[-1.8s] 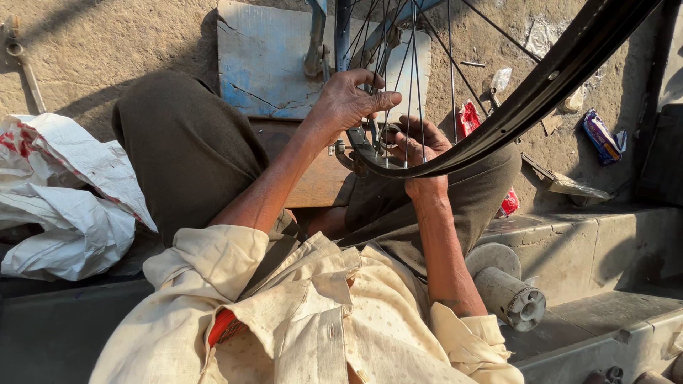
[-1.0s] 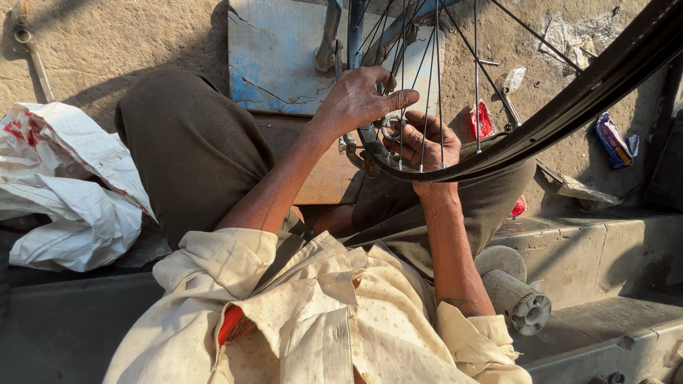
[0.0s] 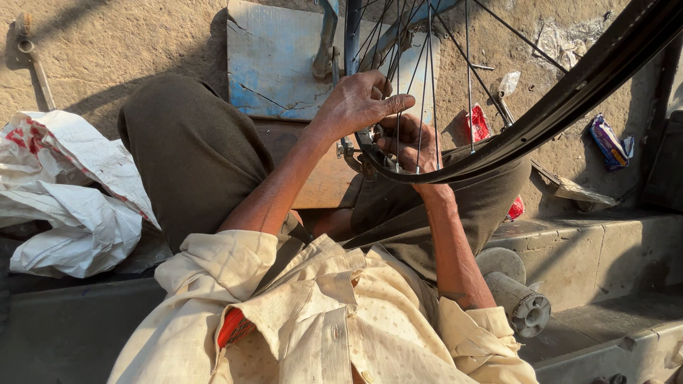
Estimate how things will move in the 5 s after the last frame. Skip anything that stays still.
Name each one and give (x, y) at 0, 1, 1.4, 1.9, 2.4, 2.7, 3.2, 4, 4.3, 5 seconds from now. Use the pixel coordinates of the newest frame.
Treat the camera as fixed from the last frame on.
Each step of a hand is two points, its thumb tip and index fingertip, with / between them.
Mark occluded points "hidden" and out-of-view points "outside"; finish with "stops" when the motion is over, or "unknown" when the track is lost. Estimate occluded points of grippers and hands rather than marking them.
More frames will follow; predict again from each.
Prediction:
black spoked bicycle wheel: (464, 64) (469, 70) (467, 69) (468, 70) (473, 68) (435, 9) (428, 8) (467, 66) stops
round metal spoke wrench: (379, 132) (380, 140) (381, 137) (381, 137) (393, 133) (387, 144) (393, 140) (403, 134) (397, 135) (380, 140)
left hand: (409, 105)/(386, 94) (411, 112)/(388, 113) (412, 115)/(390, 113) (411, 115)/(389, 117) (411, 114)/(390, 115) (396, 117)/(377, 114) (394, 123)/(376, 121) (400, 115)/(382, 113) stops
right hand: (385, 143)/(382, 123) (390, 142)/(381, 128) (392, 139)/(385, 121) (390, 143)/(386, 126) (383, 136)/(384, 125) (382, 140)/(379, 121) (375, 146)/(374, 128) (412, 139)/(415, 124) (403, 137)/(408, 121) (382, 143)/(390, 137)

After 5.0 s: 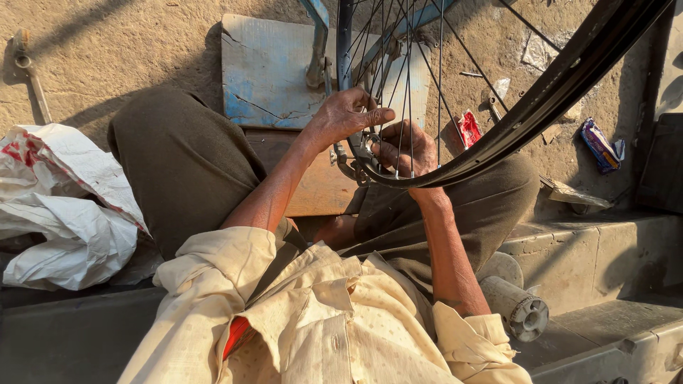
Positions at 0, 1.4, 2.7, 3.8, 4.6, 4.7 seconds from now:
round metal spoke wrench: (372, 143) (374, 137) (375, 144) (430, 135) (417, 140) (416, 139)
left hand: (394, 118)/(374, 114) (396, 119)/(376, 112) (397, 117)/(377, 113) (403, 120)/(376, 123) (389, 110)/(370, 99) (387, 108)/(366, 87)
right hand: (375, 145)/(383, 140) (382, 139)/(386, 135) (375, 153)/(375, 131) (437, 138)/(447, 124) (427, 142)/(434, 129) (423, 143)/(431, 130)

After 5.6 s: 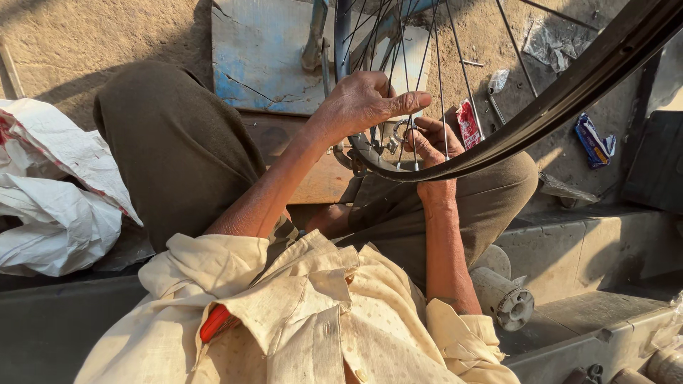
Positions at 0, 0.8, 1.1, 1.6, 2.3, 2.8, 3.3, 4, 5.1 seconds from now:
black spoked bicycle wheel: (457, 64) (459, 64) (458, 64) (456, 65) (471, 31) stops
round metal spoke wrench: (406, 133) (407, 132) (410, 132) (622, 168) hidden hidden hidden hidden hidden
left hand: (419, 108)/(383, 115) (395, 60)/(388, 66) (392, 62)/(381, 64) (335, 128)/(326, 130) (334, 95)/(333, 122) (339, 100)/(338, 115) (334, 97)/(335, 115) (329, 95)/(331, 117) (346, 99)/(348, 116)
right hand: (414, 132)/(420, 119) (415, 131)/(420, 118) (421, 130)/(425, 118) (679, 114)/(622, 95) (369, 203)/(369, 190) (369, 197)/(368, 184) (366, 197)/(365, 185) (357, 189)/(357, 178) (513, 75)/(499, 69)

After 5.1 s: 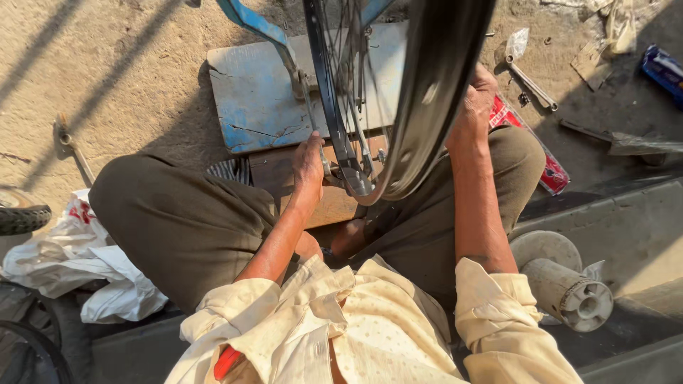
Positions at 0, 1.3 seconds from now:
right hand: (457, 63)/(444, 59) (528, 46)/(525, 64)

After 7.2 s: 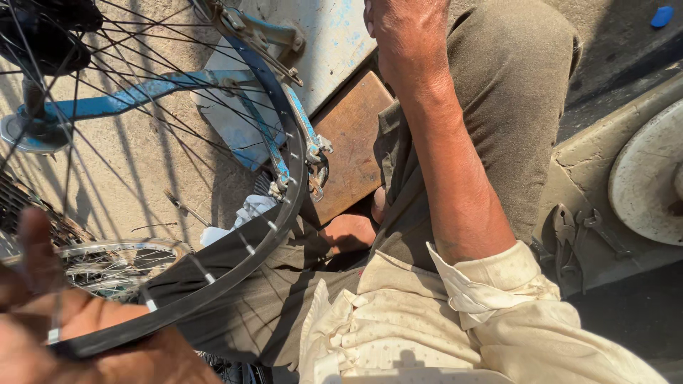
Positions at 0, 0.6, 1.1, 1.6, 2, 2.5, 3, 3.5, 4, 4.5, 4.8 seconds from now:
black spoked bicycle wheel: (123, 139) (101, 138) (101, 138) (101, 138) (101, 138) (248, 209) (226, 230) (220, 223) (223, 247) (219, 266) (231, 249)
round metal spoke wrench: hidden hidden hidden hidden hidden hidden (255, 293) (252, 277) (241, 308) (283, 266) (310, 239)
left hand: (148, 246)/outside (274, 200)/(257, 185) (262, 179)/(269, 175) (279, 186)/(268, 173) (252, 207)/(279, 190) (267, 182)/(270, 172) (258, 174)/(278, 188) (263, 163)/(284, 175) (254, 177)/(276, 178) (252, 181)/(271, 185) (255, 178)/(275, 182)
right hand: outside/(366, 6) outside/(352, 0) outside (345, 53)/(337, 61) (309, 133)/(302, 126) (234, 245)/(233, 235) (200, 280)/(207, 258) (202, 284)/(211, 234) (189, 321)/(221, 272) (202, 347)/(200, 302) (222, 309)/(229, 275)

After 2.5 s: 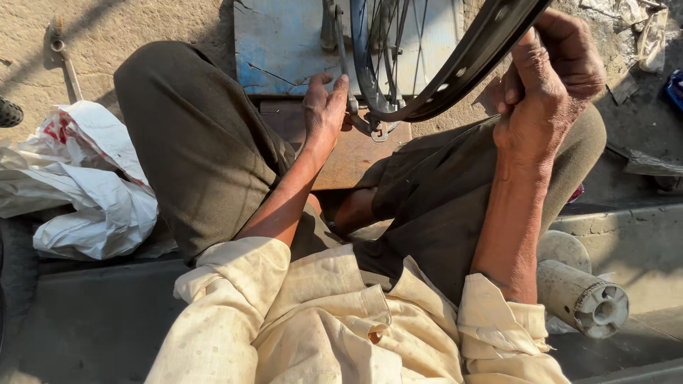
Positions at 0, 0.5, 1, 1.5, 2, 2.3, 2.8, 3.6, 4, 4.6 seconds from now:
black spoked bicycle wheel: (432, 48) (436, 35) (433, 26) (435, 41) (437, 47) (438, 51) (444, 60) (438, 65) stops
round metal spoke wrench: hidden (510, 81) (522, 65) (510, 77) (553, 78) (574, 78) (605, 79) (576, 80) (567, 80) hidden
left hand: (345, 75)/(335, 75) (347, 60)/(341, 91) (349, 60)/(348, 87) (341, 59)/(345, 82) (331, 61)/(333, 83) (336, 62)/(339, 84) (337, 59)/(340, 81) (334, 58)/(334, 82) stops
right hand: (527, 30)/(525, 25) (546, 9)/(518, 11) (574, 6)/(530, 1) (558, 16)/(506, 36) (528, 55)/(503, 31) (479, 67)/(483, 52) (648, 63)/(594, 89) (625, 54)/(558, 65) (607, 54)/(556, 68) (553, 42)/(526, 80)

